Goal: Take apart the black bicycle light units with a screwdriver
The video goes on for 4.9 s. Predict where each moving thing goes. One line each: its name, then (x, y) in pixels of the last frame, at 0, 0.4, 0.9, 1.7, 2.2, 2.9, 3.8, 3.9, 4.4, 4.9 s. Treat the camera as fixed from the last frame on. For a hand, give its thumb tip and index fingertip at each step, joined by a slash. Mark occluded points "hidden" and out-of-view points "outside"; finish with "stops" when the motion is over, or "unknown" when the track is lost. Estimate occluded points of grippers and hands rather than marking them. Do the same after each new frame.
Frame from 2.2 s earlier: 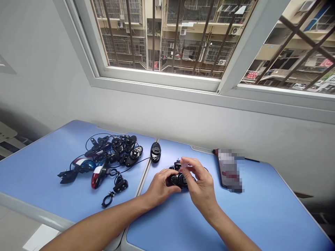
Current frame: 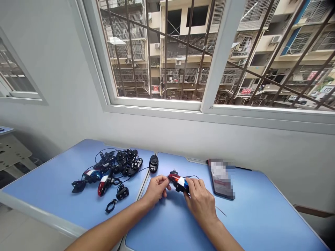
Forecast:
black bicycle light base with circuit board: (179, 186) (179, 186) (178, 186) (178, 189) (181, 186) (193, 180) (186, 191) (186, 192) (193, 192) (186, 192)
red, white and blue light cover: (178, 181) (179, 180) (179, 180) (177, 182) (182, 179) hidden (182, 186) (177, 184) (165, 190) (159, 189)
left hand: (172, 177)/(169, 184) (173, 179)/(170, 181) (172, 178)/(170, 177) (172, 185)/(172, 176) (172, 189)/(174, 181) (180, 193)/(183, 188) (183, 193)/(182, 185) (179, 186)/(181, 183) (167, 183)/(169, 184) (178, 204)/(177, 181)
right hand: (191, 187)/(185, 181) (191, 187)/(186, 182) (188, 186)/(185, 182) (191, 184)/(185, 179) (189, 185)/(187, 178) (199, 186)/(195, 178) (183, 192)/(182, 188) (186, 191)/(183, 187) (197, 194)/(197, 194) (190, 195)/(187, 192)

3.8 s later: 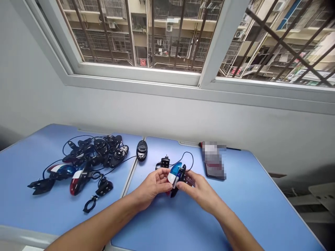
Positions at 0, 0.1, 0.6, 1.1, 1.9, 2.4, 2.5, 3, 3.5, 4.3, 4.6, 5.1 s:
black bicycle light base with circuit board: (178, 181) (179, 182) (185, 181) (178, 182) (177, 192) (181, 195) (178, 198) (175, 202) (180, 205) (183, 211) (182, 215) (180, 206)
red, white and blue light cover: (173, 176) (168, 175) (154, 181) (146, 176) stops
blue and black AA battery: hidden hidden (182, 179) (175, 179) (177, 187) (180, 189) (177, 190) (175, 195) (179, 197) (179, 204) (178, 209) (177, 199)
blue and black AA battery: hidden hidden (189, 184) (182, 185) (180, 197) (184, 200) (182, 202) (179, 206) (185, 209) (188, 214) (187, 218) (185, 208)
left hand: (175, 186)/(174, 175) (170, 178)/(172, 172) (156, 173)/(158, 172) (169, 196)/(168, 169) (176, 192)/(176, 185) (181, 187)/(180, 188) (182, 189)/(181, 187) (180, 187)/(180, 186) (176, 204)/(184, 195) (184, 205)/(182, 200) (183, 206)/(180, 202) (181, 195)/(182, 191)
right hand: (175, 182)/(173, 176) (178, 183)/(174, 176) (190, 184)/(189, 182) (183, 187)/(178, 181) (181, 181)/(178, 190) (183, 180)/(182, 194) (183, 180)/(182, 195) (181, 186)/(182, 199) (185, 188)/(183, 201) (183, 189)/(186, 206) (182, 193)/(185, 209) (183, 185)/(185, 201)

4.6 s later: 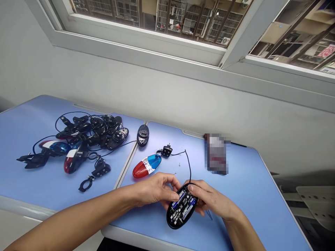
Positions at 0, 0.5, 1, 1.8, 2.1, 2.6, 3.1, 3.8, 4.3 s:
black bicycle light base with circuit board: (182, 206) (181, 197) (174, 180) (172, 182) (171, 180) (168, 174) (170, 174) (173, 178) (172, 177)
red-handled screwdriver: (209, 213) (209, 213) (223, 190) (211, 189) (200, 187) (204, 183) (212, 184) (207, 178) (216, 174)
blue and black AA battery: (178, 200) (178, 190) (175, 175) (174, 178) (173, 176) (169, 169) (170, 168) (173, 173) (171, 171)
blue and black AA battery: (187, 210) (186, 200) (175, 186) hidden hidden (171, 179) (172, 179) (175, 183) (172, 181)
left hand: (186, 200)/(181, 193) (185, 188)/(184, 182) (167, 188)/(177, 173) (168, 189)/(178, 173) (169, 187)/(177, 170) (171, 181)/(175, 165) (172, 181)/(175, 166) (176, 184)/(178, 171) (169, 188)/(172, 164)
right hand: (184, 185)/(184, 199) (186, 177)/(186, 191) (213, 163)/(207, 161) (214, 182)/(201, 197) (201, 185)/(194, 198) (203, 178)/(193, 187) (211, 177)/(201, 187) (209, 164)/(200, 176) (217, 161)/(208, 173)

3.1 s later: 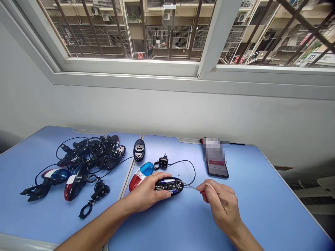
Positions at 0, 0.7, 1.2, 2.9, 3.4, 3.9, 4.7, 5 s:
red-handled screwdriver: (202, 192) (196, 187) (205, 181) (161, 167) (158, 171) (160, 174) (162, 180) (167, 208)
blue and black AA battery: (171, 192) (175, 196) (172, 194) (171, 189) hidden hidden hidden (171, 184)
left hand: (171, 194)/(173, 177) (174, 197)/(176, 182) (170, 202)/(171, 176) (166, 193)/(172, 183) (165, 191)/(171, 182) (164, 188)/(166, 189) (166, 186)/(173, 175) (166, 187)/(171, 169)
right hand: (205, 184)/(198, 197) (202, 171)/(197, 185) (210, 167)/(205, 181) (147, 167)/(162, 179) (149, 165)/(164, 179) (148, 178)/(162, 186) (156, 168)/(169, 183) (163, 189)/(173, 201)

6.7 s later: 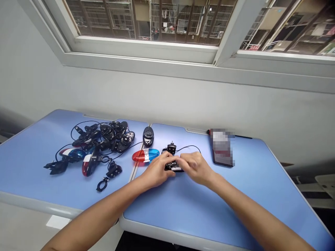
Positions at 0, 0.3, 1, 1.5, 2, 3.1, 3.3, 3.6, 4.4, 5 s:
black bicycle light base with circuit board: (175, 166) (177, 163) (178, 164) (179, 163) (181, 166) (202, 144) (194, 149) (189, 150) (190, 150) (192, 152)
red-handled screwdriver: (190, 163) (201, 150) (188, 156) (193, 160) (195, 162) (221, 147) (210, 151) (204, 150) (213, 155) (223, 155)
blue and black AA battery: hidden hidden (177, 157) (174, 152) hidden (176, 165) stops
blue and black AA battery: (176, 168) (179, 166) (183, 168) hidden hidden hidden (215, 190) stops
black wired button switch: (171, 149) (171, 149) (171, 149) (171, 149) (171, 149) (171, 149) (171, 149) (170, 148) (168, 140) (171, 137)
left hand: (173, 172)/(182, 159) (172, 173)/(180, 156) (175, 165)/(180, 160) (173, 156)/(177, 153) (183, 160)/(184, 159) (208, 180)/(213, 166) (201, 189)/(204, 172) (171, 155)/(176, 147) (169, 144)/(171, 136) (170, 141)/(173, 139)
right hand: (176, 157)/(187, 169) (189, 141)/(190, 157) (183, 168)/(180, 161) (189, 169)/(186, 160) (190, 171)/(186, 160) (211, 145)/(212, 141) (201, 149)/(202, 144) (195, 151)/(195, 148) (205, 154)/(204, 147) (216, 153)/(215, 146)

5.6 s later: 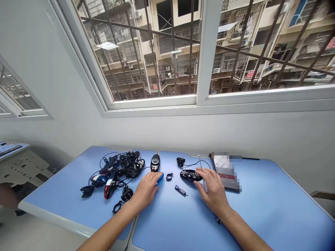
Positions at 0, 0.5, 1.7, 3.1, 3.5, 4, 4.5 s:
black bicycle light base with circuit board: (191, 176) (185, 170) (187, 167) stops
red, white and blue light cover: (155, 180) (147, 184) stops
red-handled screwdriver: (204, 179) (193, 168) hidden (188, 176) (191, 182) (192, 182) (196, 181)
blue and black AA battery: (181, 190) (181, 190) (185, 176) stops
black wired button switch: (127, 194) (127, 194) (127, 194) (127, 194) (127, 194) (124, 197) (153, 175)
left hand: (155, 186)/(164, 175) (151, 192)/(161, 187) (181, 179)/(186, 178) (133, 195)/(143, 192) (122, 208)/(118, 189) (117, 203)/(123, 199) (152, 178)/(151, 176)
right hand: (197, 180)/(194, 171) (190, 174)/(186, 170) (193, 179)/(187, 179) (190, 187)/(184, 185) (190, 190)/(186, 186) (190, 189)/(187, 186) (193, 182)/(188, 180)

